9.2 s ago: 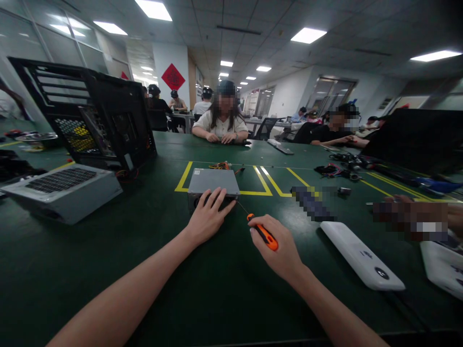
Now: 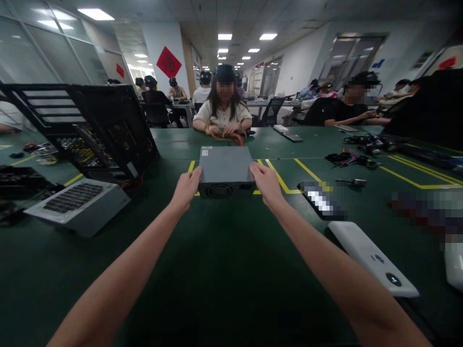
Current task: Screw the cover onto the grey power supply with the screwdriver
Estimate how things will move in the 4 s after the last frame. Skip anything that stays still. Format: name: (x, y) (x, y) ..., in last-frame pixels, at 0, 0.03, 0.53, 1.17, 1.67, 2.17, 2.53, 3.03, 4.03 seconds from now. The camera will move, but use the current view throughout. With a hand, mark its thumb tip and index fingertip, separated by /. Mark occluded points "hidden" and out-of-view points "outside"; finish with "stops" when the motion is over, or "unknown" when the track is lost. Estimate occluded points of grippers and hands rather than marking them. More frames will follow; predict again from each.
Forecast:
grey power supply with coloured cables: (226, 173) (225, 178) (227, 202) (225, 197) (225, 194) stops
left hand: (200, 166)/(201, 179) (200, 172)/(202, 185) (203, 199)/(207, 212) (201, 195)/(205, 204) (202, 190)/(202, 201) (202, 189)/(203, 201) (202, 189)/(204, 199) (198, 208)/(200, 213) (227, 225)/(238, 218)
right hand: (253, 165)/(249, 162) (251, 171)/(247, 169) (252, 197)/(250, 193) (249, 195)/(247, 191) (248, 192)/(245, 190) (248, 192)/(246, 188) (249, 192)/(246, 189) (266, 212)/(262, 203) (268, 226)/(265, 218)

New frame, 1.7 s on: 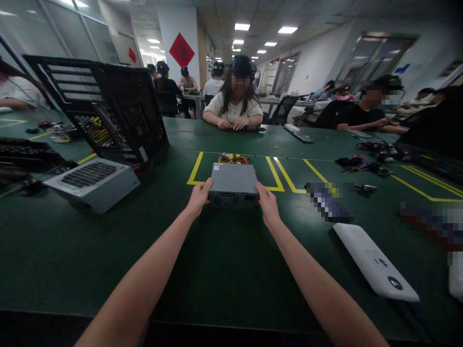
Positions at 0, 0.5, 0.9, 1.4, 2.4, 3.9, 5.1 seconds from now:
orange and black screwdriver: hidden hidden hidden (279, 216) (280, 221) (265, 215) (241, 238)
left hand: (212, 178)/(211, 189) (212, 177)/(212, 190) (212, 177)/(212, 188) (207, 195)/(209, 200) (235, 214)/(246, 208) (236, 222)/(238, 221) (221, 199)/(220, 198)
right hand: (258, 184)/(254, 182) (258, 185)/(255, 181) (258, 184)/(255, 182) (275, 205)/(271, 197) (277, 218)/(273, 211) (262, 215)/(255, 210) (237, 240)/(233, 239)

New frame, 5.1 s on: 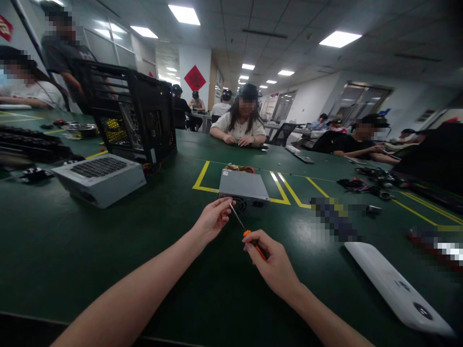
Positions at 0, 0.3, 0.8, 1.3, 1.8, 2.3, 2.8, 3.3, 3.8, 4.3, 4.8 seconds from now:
orange and black screwdriver: (253, 243) (256, 242) (256, 242) (257, 243) (255, 242) (258, 240) (255, 241) (260, 253) (273, 252) (268, 249) (267, 248)
left hand: (231, 202)/(231, 201) (231, 200)/(233, 201) (232, 200)/(236, 201) (234, 202)/(238, 204) (234, 203)/(235, 201) (234, 202)/(237, 199) (235, 203)/(235, 204) (238, 205)/(238, 208) (235, 206)/(239, 208) (236, 208)/(239, 208) (239, 209)/(245, 207)
right hand: (249, 245)/(245, 244) (251, 245)/(247, 244) (253, 245)/(248, 245) (253, 244)/(249, 245) (251, 243)/(248, 243) (253, 239)/(251, 239) (250, 240)/(252, 241) (251, 233)/(253, 239) (265, 232)/(266, 238) (262, 228)/(263, 234) (262, 228)/(263, 235)

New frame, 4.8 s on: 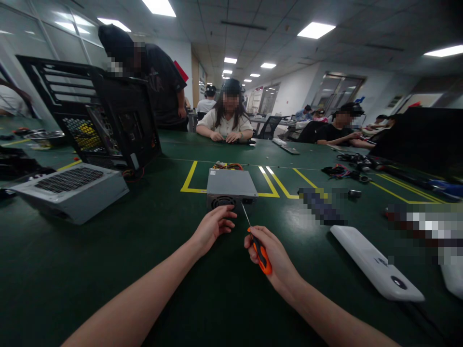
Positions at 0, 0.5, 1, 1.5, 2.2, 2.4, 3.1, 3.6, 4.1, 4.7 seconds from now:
left hand: (227, 208)/(233, 206) (233, 206)/(240, 201) (233, 209)/(239, 206) (236, 204)/(243, 192) stops
right hand: (250, 226)/(252, 232) (250, 226)/(252, 232) (249, 227)/(252, 230) (249, 228)/(243, 232) (249, 229)/(248, 232) (250, 229)/(241, 232) (252, 229)/(246, 233) (249, 229)/(245, 235) (250, 229)/(245, 235) (251, 231)/(240, 235)

